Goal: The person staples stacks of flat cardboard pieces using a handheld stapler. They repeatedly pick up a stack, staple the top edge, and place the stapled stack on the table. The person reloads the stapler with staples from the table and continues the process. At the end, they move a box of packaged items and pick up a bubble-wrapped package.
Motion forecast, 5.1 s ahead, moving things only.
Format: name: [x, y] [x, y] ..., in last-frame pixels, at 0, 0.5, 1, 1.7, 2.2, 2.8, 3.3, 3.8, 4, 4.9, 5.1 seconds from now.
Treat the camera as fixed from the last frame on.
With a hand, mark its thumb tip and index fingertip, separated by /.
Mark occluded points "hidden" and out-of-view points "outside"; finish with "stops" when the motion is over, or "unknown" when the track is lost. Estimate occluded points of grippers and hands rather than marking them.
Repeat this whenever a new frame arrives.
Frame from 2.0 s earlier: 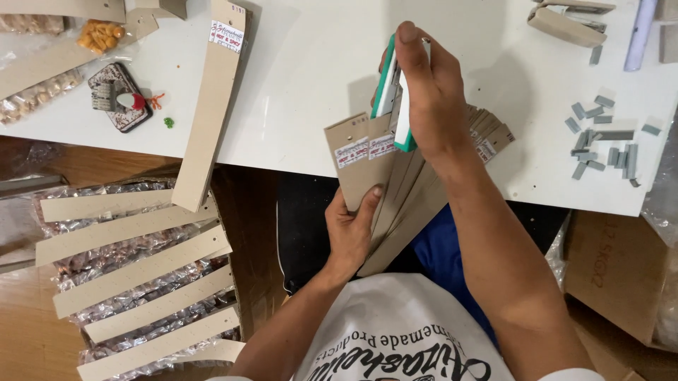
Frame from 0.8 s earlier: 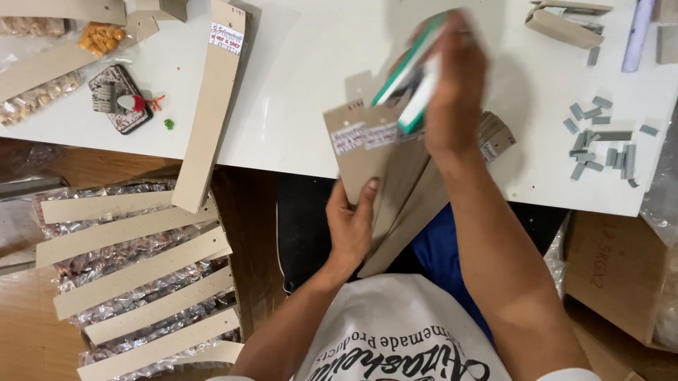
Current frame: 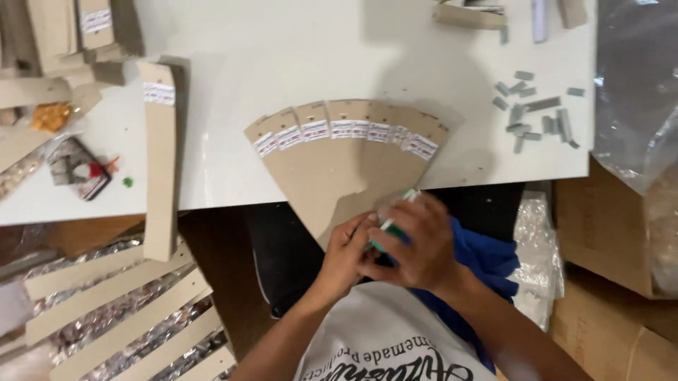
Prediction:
green and white stapler: [390, 225] [442, 225] [458, 237] [476, 241] [470, 240] [467, 230] [467, 231] [468, 230] [465, 225] [428, 230] [423, 245]
left hand: [372, 216]/[385, 214] [422, 212]/[425, 232] [485, 191]/[476, 194] [588, 149]/[587, 153] [601, 156]/[606, 156] [522, 105]/[520, 97] [537, 97]/[536, 94] [518, 116]/[508, 119] [437, 259]/[435, 258] [411, 297]/[413, 292] [417, 253]/[419, 249]
right hand: [357, 263]/[368, 230] [477, 238]/[490, 229] [468, 257]/[469, 236] [466, 249]/[480, 231] [458, 245]/[476, 227] [457, 246]/[479, 226] [456, 245]/[481, 225] [458, 244]/[482, 223] [461, 243]/[478, 218] [435, 249]/[441, 233] [425, 255]/[435, 247]

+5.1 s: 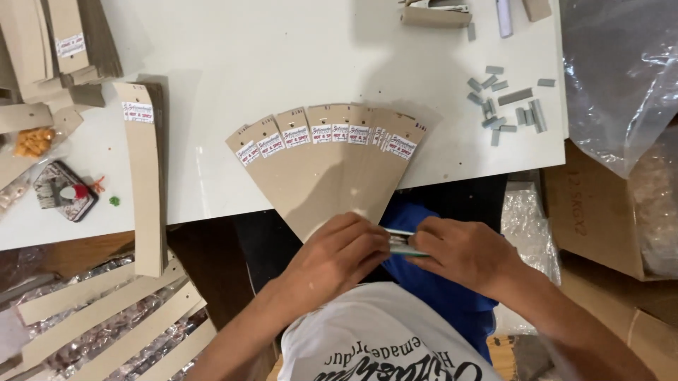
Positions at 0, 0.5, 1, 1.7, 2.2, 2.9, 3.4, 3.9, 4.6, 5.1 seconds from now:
green and white stapler: [403, 243] [391, 248] [390, 247] [389, 237] [378, 211] [295, 89] [253, 112] [233, 112] [319, 78] [388, 232]
fanned stack of labeled cardboard strips: [331, 175] [331, 175] [331, 175] [331, 175] [331, 175] [321, 183] [319, 191] [321, 191] [325, 184] [337, 178]
left hand: [393, 252]/[395, 247] [379, 247]/[379, 246] [378, 250]/[378, 249] [357, 245]/[362, 240] [281, 227]/[262, 212] [282, 206]/[286, 216] [282, 211]/[276, 232] [290, 211]/[277, 235] [294, 208]/[291, 223] [321, 225]/[294, 195]
right hand: [408, 253]/[418, 245] [402, 259]/[406, 253] [400, 260]/[403, 253] [389, 259]/[385, 216] [367, 195]/[361, 198] [265, 64]/[273, 60] [211, 75]/[240, 106] [187, 87]/[214, 103] [313, 57]/[309, 50] [367, 212]/[368, 197]

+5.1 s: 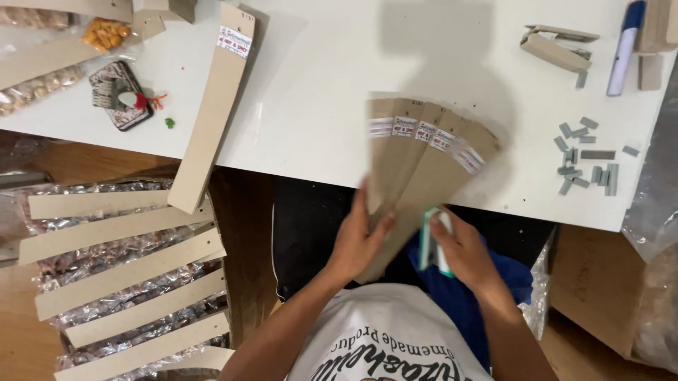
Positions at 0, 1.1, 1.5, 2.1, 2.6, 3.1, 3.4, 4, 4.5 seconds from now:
green and white stapler: [434, 241] [471, 166] [583, 163] [402, 95] [173, 73] stops
fanned stack of labeled cardboard strips: [413, 175] [244, 78] [252, 83] [226, 89] [189, 74] [219, 89] [251, 77] [263, 107] [231, 279]
left hand: [392, 215]/[365, 177] [251, 130]/[190, 90] [260, 128]/[199, 89] [259, 125]/[196, 92] [224, 123]/[190, 101] [262, 131]/[205, 93] [263, 122]/[205, 91] [269, 130]/[213, 100] [298, 209]/[265, 180]
right hand: [432, 217]/[429, 202] [457, 169]/[477, 157] [590, 142]/[604, 146] [390, 79]/[397, 57] [137, 46]/[140, 37] [359, 171]/[358, 158] [502, 245]/[500, 243] [476, 315]/[478, 304] outside/[453, 364]

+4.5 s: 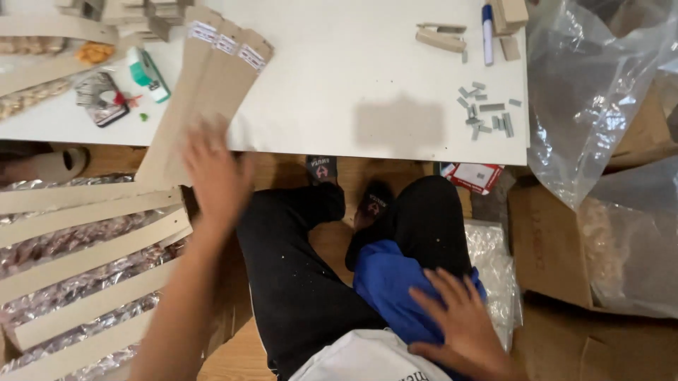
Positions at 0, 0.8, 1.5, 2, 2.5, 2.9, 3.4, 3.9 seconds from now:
blue cloth: [403, 296] [409, 321] hidden hidden [462, 370] outside outside outside
cardboard box of packaged snacks: [95, 275] [95, 275] [95, 275] [95, 275] [95, 275] [95, 275] [95, 275] [125, 282]
left hand: [254, 155]/[223, 125] [396, 344]/[399, 298] [354, 291]/[358, 260] outside outside/[423, 366] outside outside outside
right hand: [414, 332]/[412, 288] [402, 360]/[427, 294] unknown

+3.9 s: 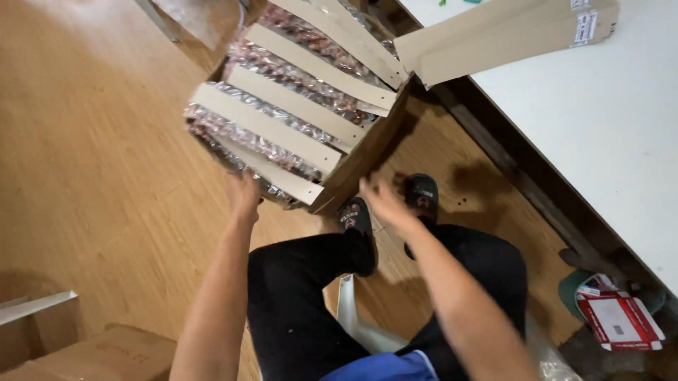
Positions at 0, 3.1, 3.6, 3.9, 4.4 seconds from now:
cardboard box of packaged snacks: [302, 106] [263, 111] stops
clear plastic bag: hidden outside [380, 214] [419, 201] [528, 246]
left hand: [248, 174]/[237, 173] [390, 234]/[406, 191] [302, 191]/[304, 131] [346, 259]/[350, 214] [374, 299]/[366, 275]
right hand: [363, 181]/[375, 179] outside [353, 346]/[338, 343] [536, 297]/[512, 275] [674, 278]/outside

